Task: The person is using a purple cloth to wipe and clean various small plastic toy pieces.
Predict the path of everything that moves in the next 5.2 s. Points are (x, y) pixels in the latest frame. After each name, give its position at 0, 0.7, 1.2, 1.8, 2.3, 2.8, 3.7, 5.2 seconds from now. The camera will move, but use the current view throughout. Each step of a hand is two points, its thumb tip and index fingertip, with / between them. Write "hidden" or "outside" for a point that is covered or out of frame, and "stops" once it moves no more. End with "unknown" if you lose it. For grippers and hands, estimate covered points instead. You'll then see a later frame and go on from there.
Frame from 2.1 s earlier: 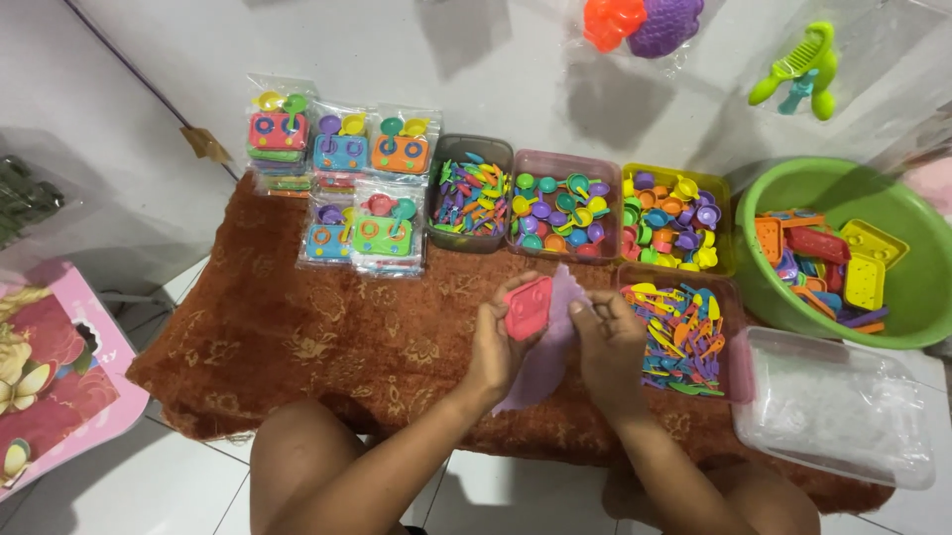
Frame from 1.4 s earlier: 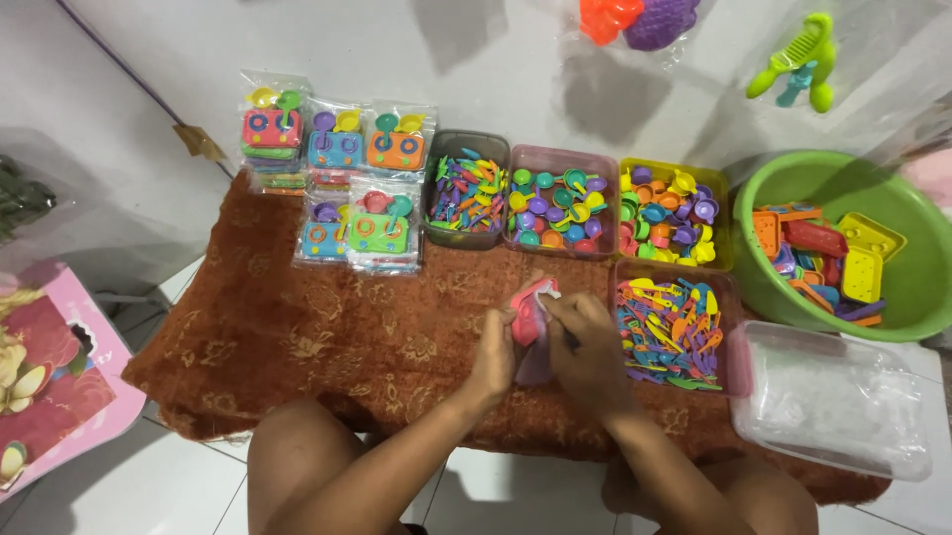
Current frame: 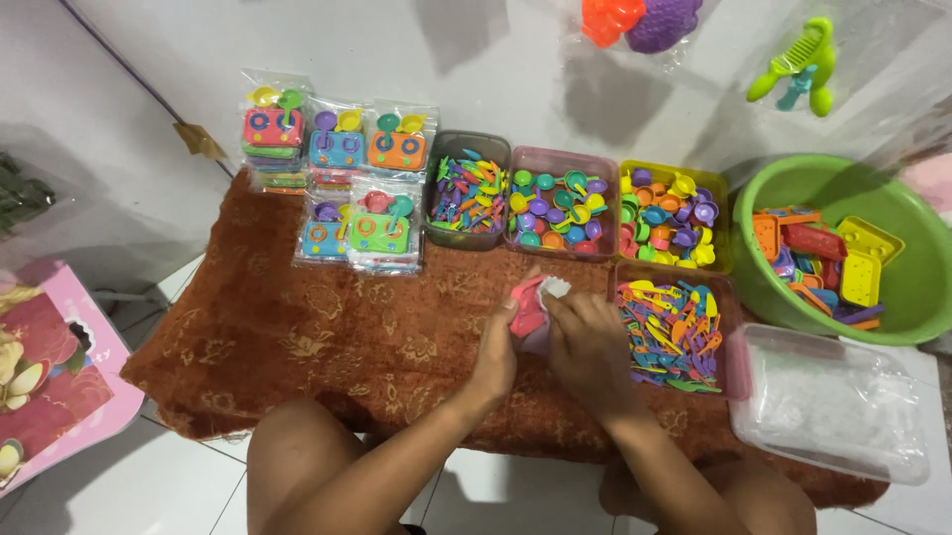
pink toy stove: (528, 308) (532, 300) (537, 324) (543, 293) (538, 284) (515, 306) (519, 302) (508, 310)
pale purple cloth: (543, 321) (535, 329) (527, 353) (525, 355) (543, 323) (523, 357) (508, 392) (518, 346)
left hand: (511, 287)/(538, 278) (490, 280)/(532, 290) (522, 291)/(553, 284) (518, 282)/(537, 263) (531, 288)/(537, 254) (500, 284)/(529, 260) (529, 292)/(535, 260) (472, 262)/(524, 266)
right hand: (553, 314)/(540, 298) (544, 324)/(535, 319) (530, 350)/(527, 346) (523, 335)/(543, 348) (516, 337)/(525, 341) (522, 350)/(514, 337) (515, 360)/(517, 351) (512, 347)/(500, 335)

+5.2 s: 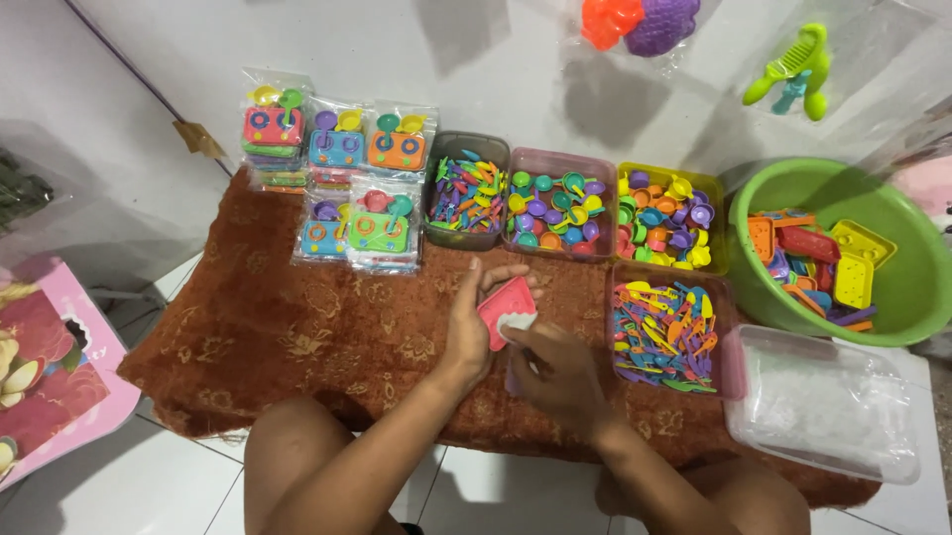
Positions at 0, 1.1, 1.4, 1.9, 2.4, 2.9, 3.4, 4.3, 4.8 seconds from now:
pink toy stove: (506, 309) (517, 313) (515, 314) (514, 314) (514, 318) (516, 324) (509, 321) (512, 324) (514, 328)
pale purple cloth: (516, 345) (518, 365) (514, 355) (514, 345) (527, 346) (532, 334) (525, 331) (520, 366) (527, 363)
left hand: (471, 261)/(523, 266) (478, 269)/(533, 275) (474, 270)/(536, 280) (472, 268)/(537, 280) (473, 269)/(535, 277) (484, 274)/(538, 281) (472, 272)/(530, 279) (482, 276)/(536, 288) (481, 277)/(537, 290)
right hand: (510, 346)/(498, 333) (524, 330)/(518, 321) (510, 341)/(498, 334) (516, 343)/(499, 342) (529, 337)/(519, 338) (529, 328)/(518, 312) (525, 337)/(511, 325) (525, 336)/(520, 324) (534, 332)/(528, 330)

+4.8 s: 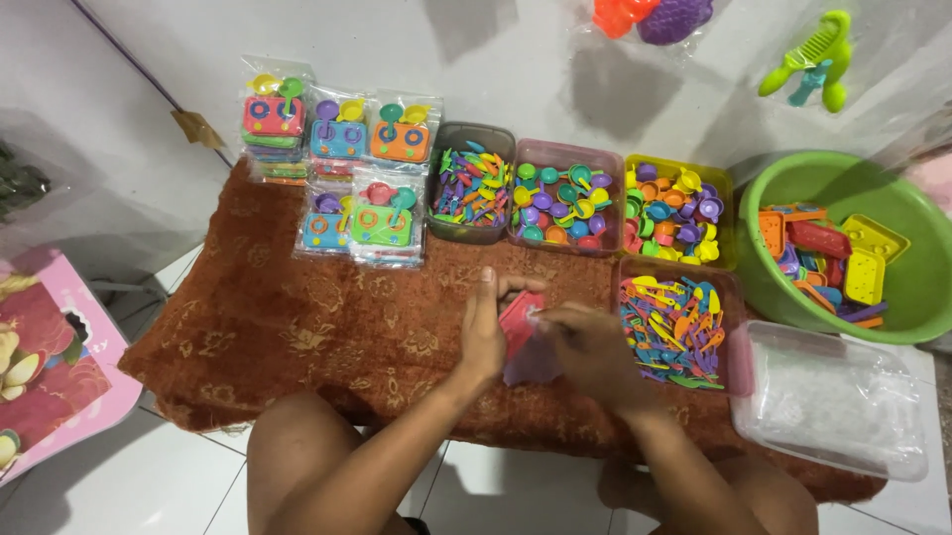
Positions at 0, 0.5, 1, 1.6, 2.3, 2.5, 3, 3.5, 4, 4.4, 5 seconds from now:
pink toy stove: (518, 321) (518, 324) (523, 315) (515, 318) (520, 326) (520, 329) (527, 325) (526, 320) (541, 317) (540, 317) (534, 319)
pale purple cloth: (531, 357) (531, 357) (524, 364) (520, 367) (547, 297) (548, 307) (551, 330) (556, 357) (555, 343) (551, 348) (547, 341)
left hand: (484, 270)/(541, 282) (486, 273)/(542, 286) (484, 271)/(538, 271) (475, 270)/(535, 274) (487, 265)/(525, 269) (481, 266)/(523, 270) (506, 276)/(541, 274) (499, 273)/(537, 270) (524, 278)/(555, 279) stops
right hand: (538, 326)/(532, 324) (540, 324)/(528, 307) (528, 333)/(510, 315) (531, 324)/(511, 307) (555, 306)/(551, 294) (541, 315)/(530, 304) (555, 306)/(561, 302) (542, 324)/(548, 314) (552, 315)/(560, 307) (548, 324)/(560, 300) (548, 314)/(553, 297)

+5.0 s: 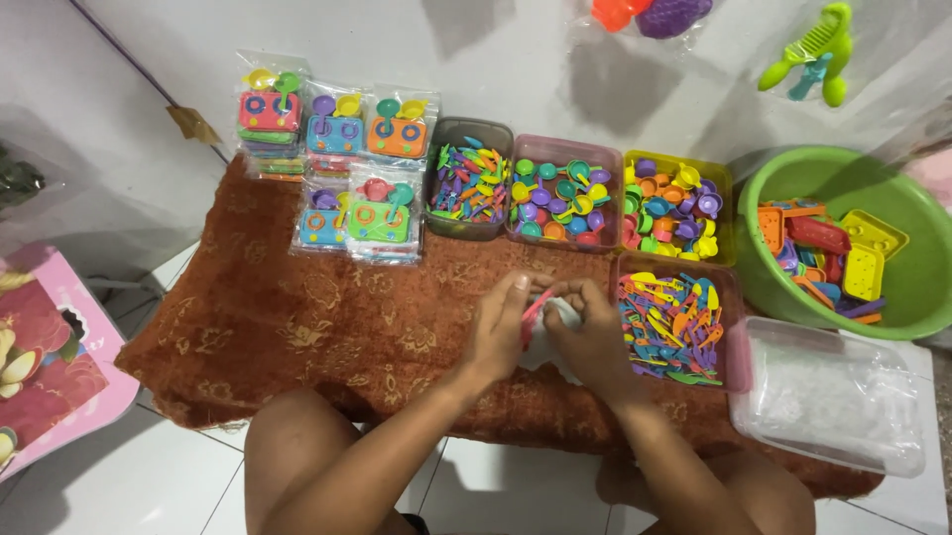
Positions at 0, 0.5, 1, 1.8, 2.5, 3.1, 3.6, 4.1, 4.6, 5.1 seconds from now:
pink toy stove: (534, 314) (535, 313) (526, 313) (547, 297) (546, 323) (563, 325) (551, 320) (549, 320) (542, 308) (535, 308)
pale purple cloth: (547, 336) (519, 398) (536, 357) (557, 321) (577, 338) (543, 358) (574, 332) (583, 343) (592, 349) (570, 330)
left hand: (523, 278)/(556, 280) (523, 296)/(556, 298) (509, 284)/(550, 291) (542, 285)/(547, 252) (562, 311)/(563, 285) (555, 296)/(558, 279) (565, 301)/(571, 286) (552, 293)/(565, 282) (532, 285)/(552, 270) (529, 290)/(545, 271)
right hand: (549, 309)/(553, 291) (527, 331)/(518, 326) (535, 320)/(537, 312) (543, 317)/(550, 322) (570, 302)/(575, 300) (551, 305)/(557, 303) (566, 294)/(565, 280) (566, 297)/(573, 287) (575, 293)/(584, 284) (560, 292)/(572, 288)

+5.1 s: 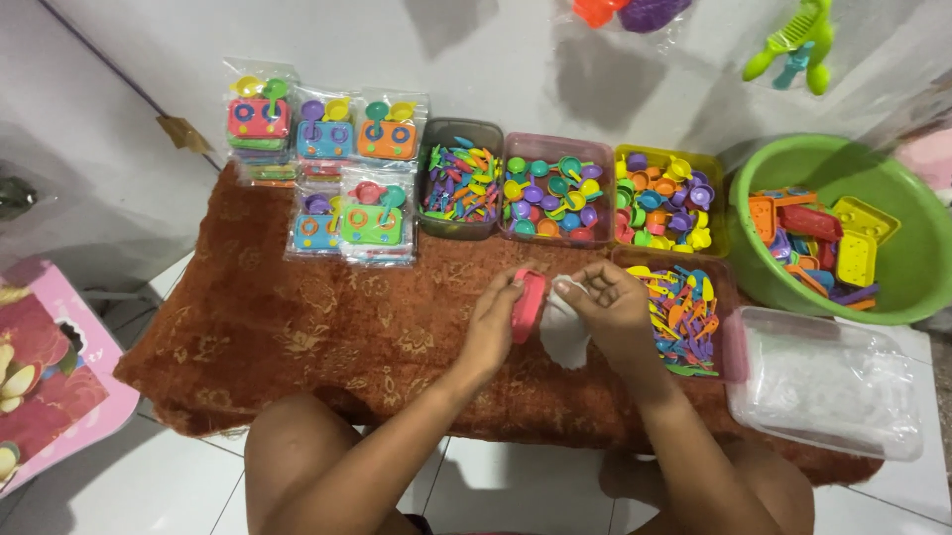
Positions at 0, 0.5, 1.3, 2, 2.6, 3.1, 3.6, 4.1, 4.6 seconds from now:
pink toy stove: (528, 305) (519, 302) (537, 296) (530, 296) (547, 381) (526, 465) (509, 476) (503, 473) (505, 468)
pale purple cloth: (564, 325) (542, 324) (562, 355) (550, 319) (557, 413) (536, 470) (525, 474) (518, 481) (520, 487)
left hand: (521, 287)/(537, 268) (510, 280)/(524, 268) (526, 288)/(546, 258) (523, 296)/(539, 268) (552, 392)/(567, 356) (516, 460)/(534, 419) (494, 464)/(514, 430) (496, 454)/(516, 433) (492, 452)/(515, 429)
right hand: (553, 289)/(565, 283) (550, 299)/(556, 288) (574, 314)/(572, 316) (565, 299)/(584, 296) (551, 361)/(558, 347) (533, 433)/(545, 421) (519, 445)/(532, 440) (509, 456)/(524, 452) (510, 474)/(515, 461)

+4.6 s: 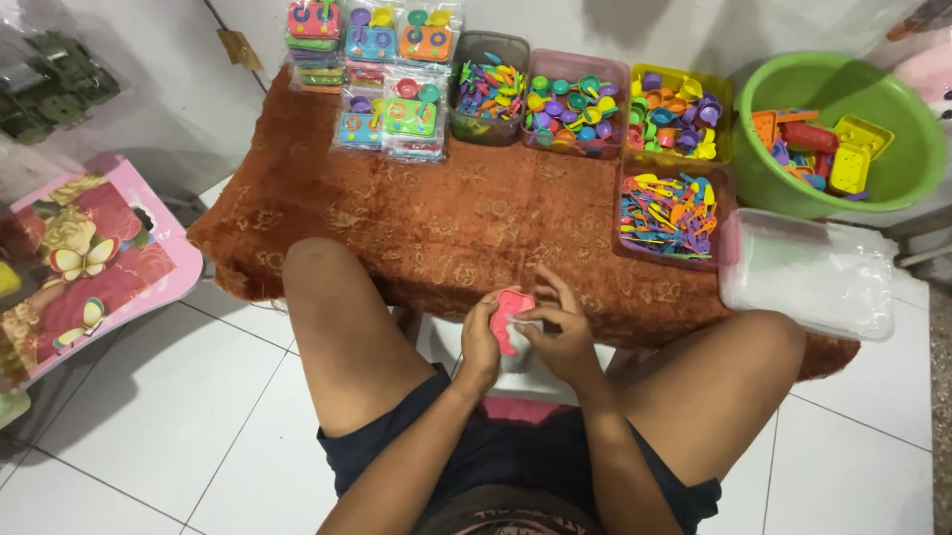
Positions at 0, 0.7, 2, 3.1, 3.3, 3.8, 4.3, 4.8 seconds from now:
pale purple cloth: (521, 337) (525, 348) (535, 347) (535, 342) (535, 343) (538, 344) (529, 343) (527, 361)
left hand: (498, 303)/(519, 288) (516, 309)/(531, 312) (513, 313)/(524, 317) (516, 307)/(525, 306) (512, 309)/(522, 307) (514, 308)/(525, 309) (504, 306)/(515, 309) (496, 298)/(510, 301)
right hand: (513, 326)/(518, 317) (515, 326)/(520, 320) (527, 318)/(539, 319) (522, 316)/(534, 318) (528, 314)/(539, 317) (537, 307)/(548, 312) (524, 320)/(532, 317) (518, 327)/(521, 319)

